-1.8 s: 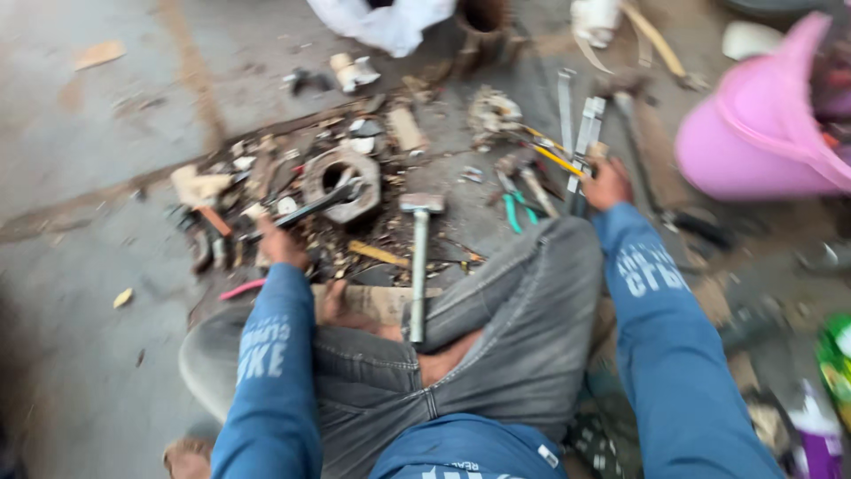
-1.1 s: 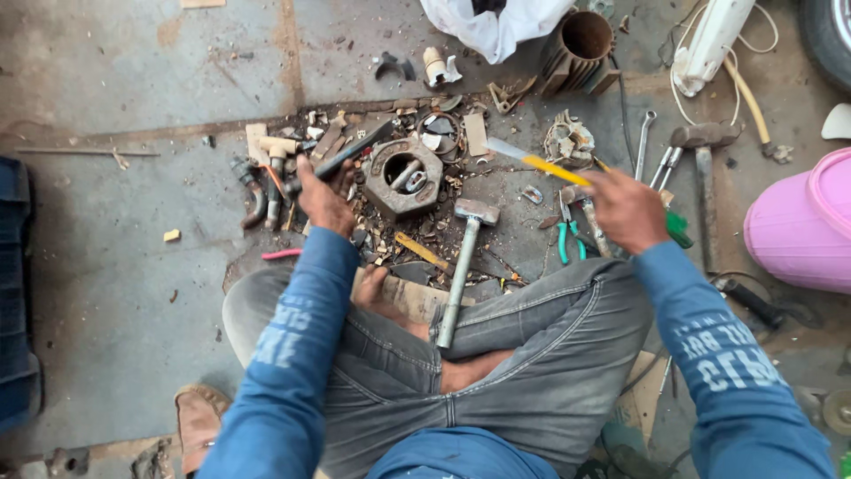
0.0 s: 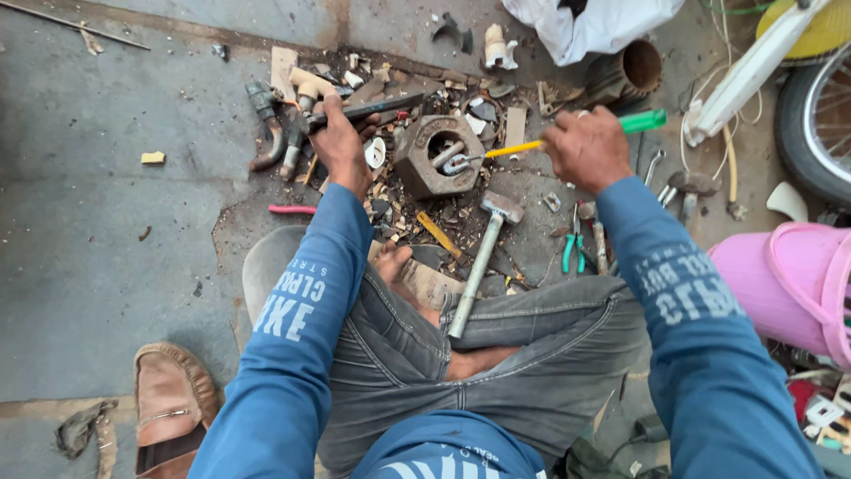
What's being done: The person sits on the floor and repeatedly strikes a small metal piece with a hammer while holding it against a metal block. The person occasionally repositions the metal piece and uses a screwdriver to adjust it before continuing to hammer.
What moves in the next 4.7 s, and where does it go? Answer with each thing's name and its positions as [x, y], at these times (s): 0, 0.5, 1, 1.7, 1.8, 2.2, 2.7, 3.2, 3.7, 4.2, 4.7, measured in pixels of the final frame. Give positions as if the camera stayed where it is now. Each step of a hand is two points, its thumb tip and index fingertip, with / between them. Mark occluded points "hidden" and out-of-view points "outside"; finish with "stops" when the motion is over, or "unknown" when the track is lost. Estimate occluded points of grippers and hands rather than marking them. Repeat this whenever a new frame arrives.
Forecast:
yellow screwdriver with green handle: [545, 142] [512, 183] [540, 191] [537, 198] [536, 198] [542, 170] [535, 125] [521, 164] [502, 200] [499, 209] [496, 205]
small black-handled hammer: [366, 109] [361, 106] [387, 119] [381, 118] [381, 116] [390, 128] [384, 130] [400, 133] [404, 136] [382, 162] [362, 182]
left hand: [329, 96]/[346, 102] [322, 96]/[348, 104] [365, 94]/[380, 114] [380, 103]/[381, 111] [381, 101]/[380, 107] [391, 111]/[384, 116] [380, 111]/[374, 121] [415, 111]/[411, 119] [436, 121]/[433, 124] [436, 158]/[422, 127] [425, 198]/[407, 116]
right hand: [542, 149]/[550, 144] [523, 176]/[527, 194] [545, 211]/[551, 206] [552, 217]/[549, 201] [552, 218]/[547, 200] [550, 180]/[552, 172] [526, 136]/[545, 125] [530, 180]/[532, 170] [506, 215]/[492, 187] [499, 219]/[486, 192] [494, 215]/[485, 190]

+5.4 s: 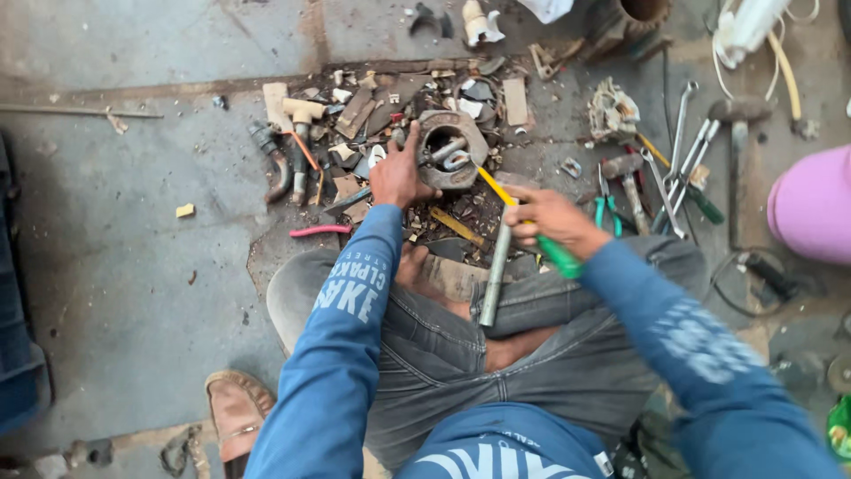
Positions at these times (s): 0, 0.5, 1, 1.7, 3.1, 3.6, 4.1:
yellow screwdriver with green handle: [509, 201] [583, 185] [543, 174] stops
small black-handled hammer: [370, 189] [365, 188] [359, 162] stops
hammer with silver metal handle: [500, 253] [500, 253] [505, 245] [524, 191] [520, 226] [515, 238] [515, 242]
left hand: [437, 200]/[411, 118] [409, 158]/[378, 120] [425, 179]/[388, 124] [450, 192]/[400, 136] [460, 167]/[454, 161] [462, 170]/[460, 144] [462, 173]/[460, 155]
right hand: [514, 218]/[503, 189] [577, 204]/[590, 173] [496, 226]/[492, 241] [521, 179]/[516, 197] [515, 227]/[516, 244] [507, 233]/[510, 247] [506, 234]/[508, 252]

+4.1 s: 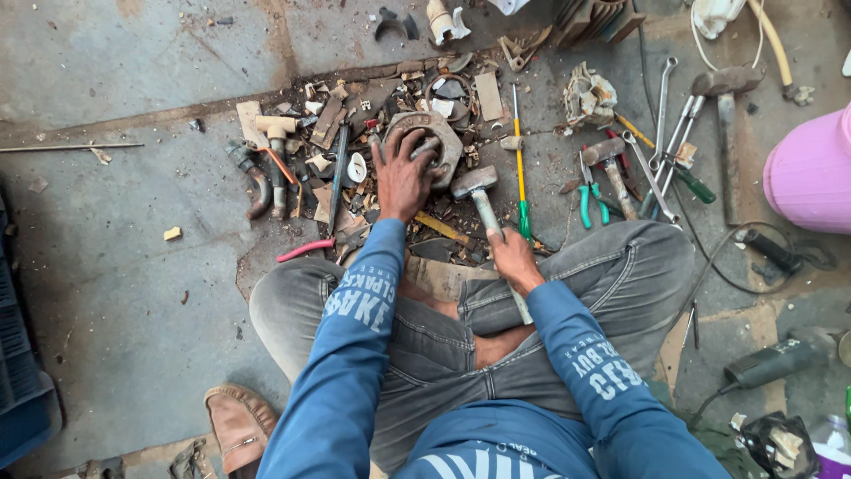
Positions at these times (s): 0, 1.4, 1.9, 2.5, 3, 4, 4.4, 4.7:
hammer with silver metal handle: [497, 237] [493, 237] [519, 201] [531, 176] stops
hexagonal iron weight block: [424, 150] [424, 149] [425, 150] [424, 149] [415, 154] [421, 193] stops
left hand: [439, 173]/[435, 156] [445, 163]/[411, 152] [443, 164]/[391, 112] [402, 119]/[384, 113] [402, 128]/[384, 125] [414, 160]/[405, 153] [418, 156]/[419, 171] [418, 144]/[418, 160]
right hand: [490, 230]/[493, 247] [489, 230]/[484, 243] [520, 193]/[512, 204] [478, 151]/[487, 137] [407, 119]/[414, 106] [438, 218]/[420, 187] [437, 212]/[418, 187] [438, 200]/[420, 176]

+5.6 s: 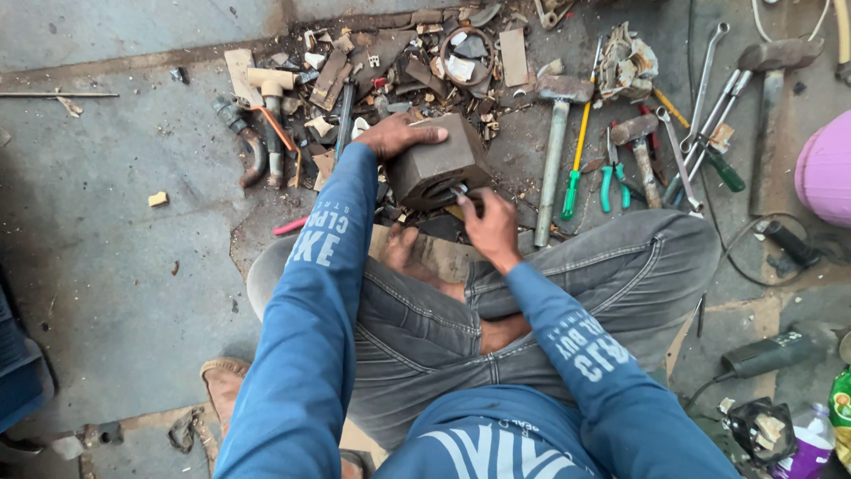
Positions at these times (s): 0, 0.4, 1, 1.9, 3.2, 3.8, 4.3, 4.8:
hexagonal iron weight block: [439, 162] [438, 163] [440, 163] [426, 161] [419, 156] stops
small silvery metal piece: [460, 192] [450, 197] hidden hidden [348, 52] stops
left hand: [442, 137]/[418, 127] [442, 138]/[423, 134] [439, 134]/[430, 132] [421, 132]/[439, 120] [433, 130]/[455, 119] [370, 132]/[360, 127] [425, 142]/[455, 123] [373, 172]/[393, 161]
right hand: [462, 197]/[472, 194] [450, 204]/[460, 207] [466, 188]/[493, 185] [429, 157]/[429, 133] stops

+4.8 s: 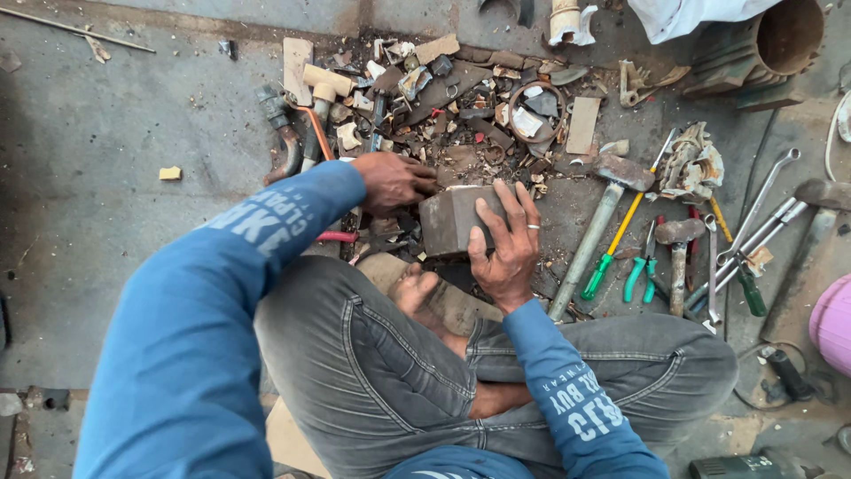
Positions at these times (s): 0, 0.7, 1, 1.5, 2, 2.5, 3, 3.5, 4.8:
hexagonal iron weight block: [461, 225] [469, 191] [474, 187] [491, 167] [485, 174] stops
small silvery metal piece: [414, 82] [414, 82] [414, 82] [414, 82] [414, 82] [414, 82] [414, 82] [475, 77] [526, 223]
left hand: [402, 208]/[426, 199] [435, 177]/[417, 159] [455, 233]/[421, 176] [474, 218]/[426, 153] [377, 148]/[370, 126] [369, 141]/[362, 133] [417, 114]/[392, 84] [464, 105]/[457, 59] [500, 237]/[523, 192]
right hand: [476, 227]/[480, 203] [468, 137]/[479, 133] [496, 157]/[523, 141] [514, 166]/[542, 145] [517, 246]/[548, 218] [518, 278]/[529, 261] [503, 283]/[515, 265] [503, 282]/[516, 263] [497, 286]/[511, 269]

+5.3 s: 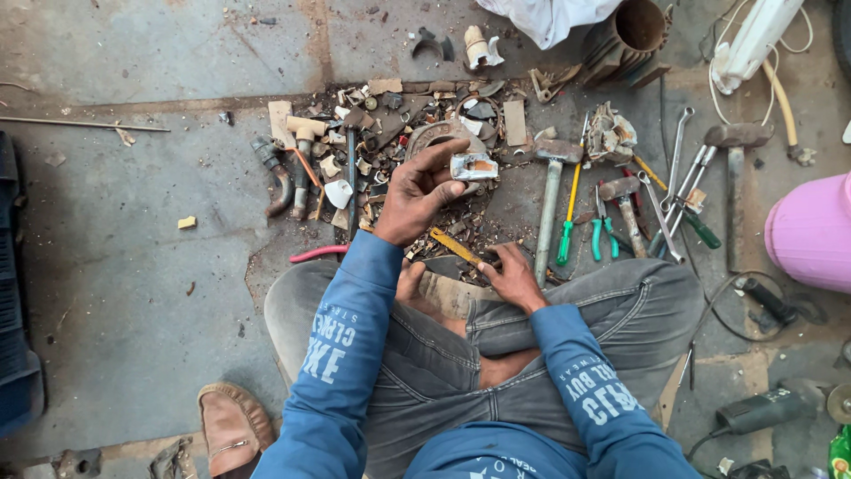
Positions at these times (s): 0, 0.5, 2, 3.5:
small silvery metal piece: [473, 168] [476, 175] [452, 165] [444, 168]
left hand: [461, 188]/[461, 140] [462, 197]/[457, 158] [462, 189]/[448, 161] [442, 186]/[437, 177]

